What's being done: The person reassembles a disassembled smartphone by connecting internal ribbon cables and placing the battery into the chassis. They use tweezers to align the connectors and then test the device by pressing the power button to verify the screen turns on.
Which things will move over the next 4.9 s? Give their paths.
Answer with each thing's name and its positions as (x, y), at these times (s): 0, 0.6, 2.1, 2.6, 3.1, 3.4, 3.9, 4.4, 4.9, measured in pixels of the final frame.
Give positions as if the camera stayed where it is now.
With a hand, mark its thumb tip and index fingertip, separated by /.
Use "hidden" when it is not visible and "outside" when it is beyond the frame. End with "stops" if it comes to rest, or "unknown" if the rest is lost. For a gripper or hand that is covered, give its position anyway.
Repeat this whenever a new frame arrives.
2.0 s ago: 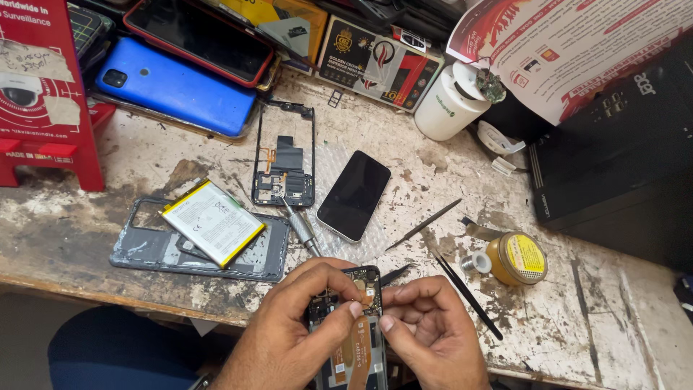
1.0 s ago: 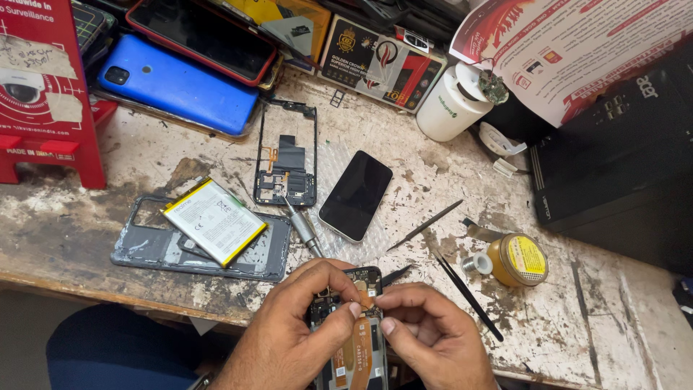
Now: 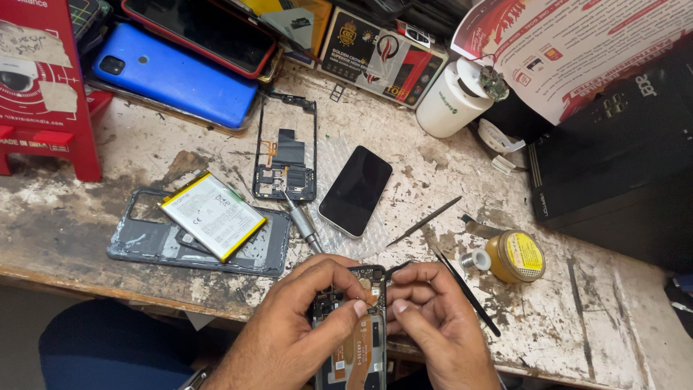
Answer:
left hand: (357, 310)/(356, 303) (365, 312)/(363, 303) (370, 318)/(367, 309) (367, 322)/(364, 314) (365, 315)/(361, 304) (370, 309)/(366, 301) (372, 319)/(371, 305) (358, 319)/(360, 306) (361, 319)/(362, 305)
right hand: (400, 305)/(397, 279) (392, 319)/(397, 277) (388, 319)/(395, 273) (387, 318)/(392, 269) (395, 318)/(390, 274) (376, 336)/(391, 268) (382, 326)/(392, 271) (381, 327)/(387, 275) (379, 325)/(382, 278)

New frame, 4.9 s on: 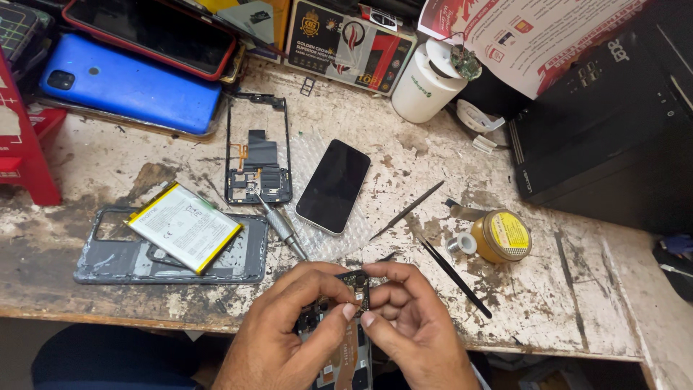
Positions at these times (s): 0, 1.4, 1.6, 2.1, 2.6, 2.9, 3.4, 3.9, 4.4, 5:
left hand: (344, 315)/(344, 301) (334, 309)/(343, 275) (332, 309)/(337, 262) (335, 318)/(331, 268) (338, 317)/(341, 275) (338, 323)/(343, 278) (349, 318)/(353, 293) (344, 318)/(345, 306) (337, 310)/(336, 271) (341, 296)/(337, 280)
right hand: (366, 319)/(366, 271) (370, 318)/(367, 273) (364, 323)/(364, 269) (360, 323)/(358, 272) (361, 326)/(357, 283) (365, 326)/(355, 283) (363, 327)/(355, 293) (369, 330)/(361, 289) (356, 322)/(366, 301) (359, 314)/(374, 299)

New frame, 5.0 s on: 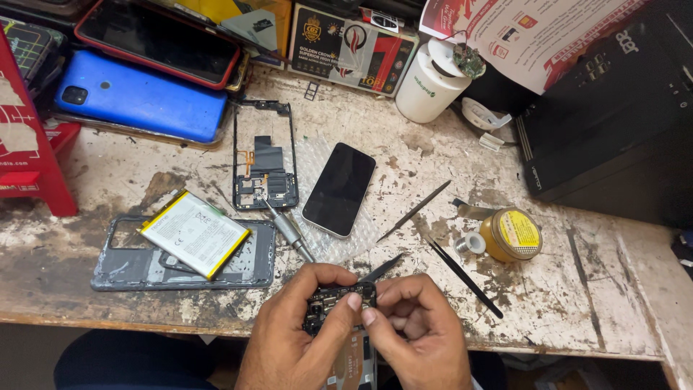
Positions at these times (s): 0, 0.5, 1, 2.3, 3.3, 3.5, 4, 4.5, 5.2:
opened smartphone chassis with orange ribbon cable: (341, 340) (340, 332) (344, 327) (369, 304) (362, 310) (362, 309) (359, 301) (365, 298) (365, 299)
left hand: (352, 297)/(349, 281) (351, 297)/(342, 283) (350, 299)/(349, 274) (372, 285)/(362, 262) (367, 292)/(352, 276) (365, 289)/(351, 276) (364, 279)/(359, 257) (364, 270)/(362, 245) (365, 275)/(361, 270)
right hand: (371, 315)/(386, 300) (364, 313)/(375, 306) (363, 314)/(370, 310) (394, 288)/(403, 293) (383, 301)/(395, 304) (384, 294)/(397, 296) (386, 290)/(393, 290) (386, 275)/(394, 269) (383, 277)/(391, 269)

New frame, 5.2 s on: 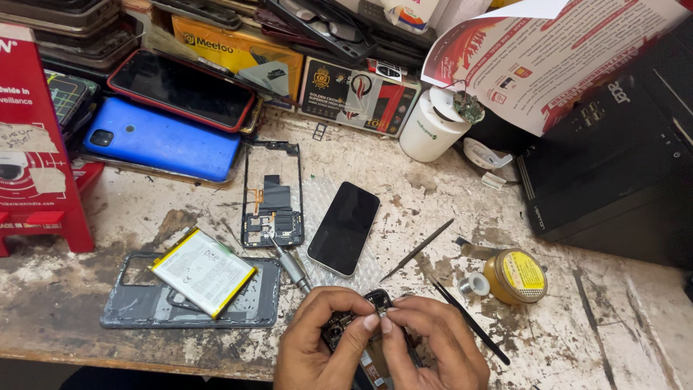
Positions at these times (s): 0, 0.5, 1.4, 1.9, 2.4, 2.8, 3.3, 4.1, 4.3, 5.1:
left hand: (370, 318)/(366, 313) (373, 322)/(366, 312) (363, 328)/(348, 280) (367, 327)/(364, 304) (365, 327)/(356, 305) (366, 327)/(357, 307) (367, 330)/(354, 302) (362, 332)/(346, 312) stops
right hand: (387, 321)/(395, 313) (385, 323)/(393, 315) (390, 326)/(395, 322) (383, 329)/(389, 331) (377, 335)/(385, 335) (383, 335)/(390, 337) (383, 336)/(391, 340) stops

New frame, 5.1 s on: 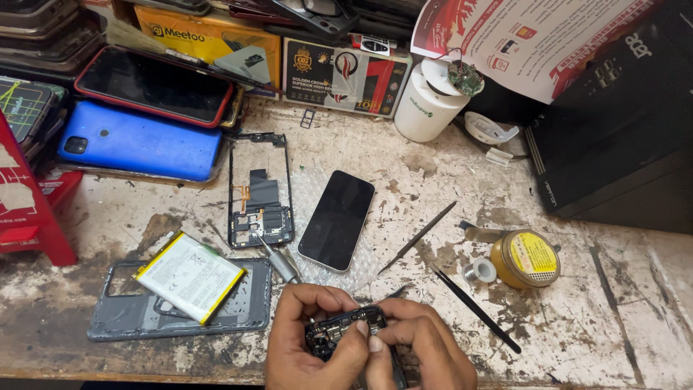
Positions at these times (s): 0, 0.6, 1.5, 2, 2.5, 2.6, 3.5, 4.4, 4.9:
left hand: (357, 324)/(335, 306) (357, 325)/(330, 310) (351, 322)/(319, 310) (358, 315)/(329, 303) (349, 331)/(354, 304) (349, 330)/(352, 304) (346, 326)/(349, 305) (338, 317)/(347, 294) (339, 322)/(346, 301)
right hand: (378, 334)/(387, 340) (376, 334)/(386, 340) (370, 331)/(389, 311) (377, 322)/(383, 302) (376, 324)/(380, 305) (377, 325)/(381, 306) (374, 325)/(380, 303) (366, 320)/(371, 318) (368, 325)/(375, 326)

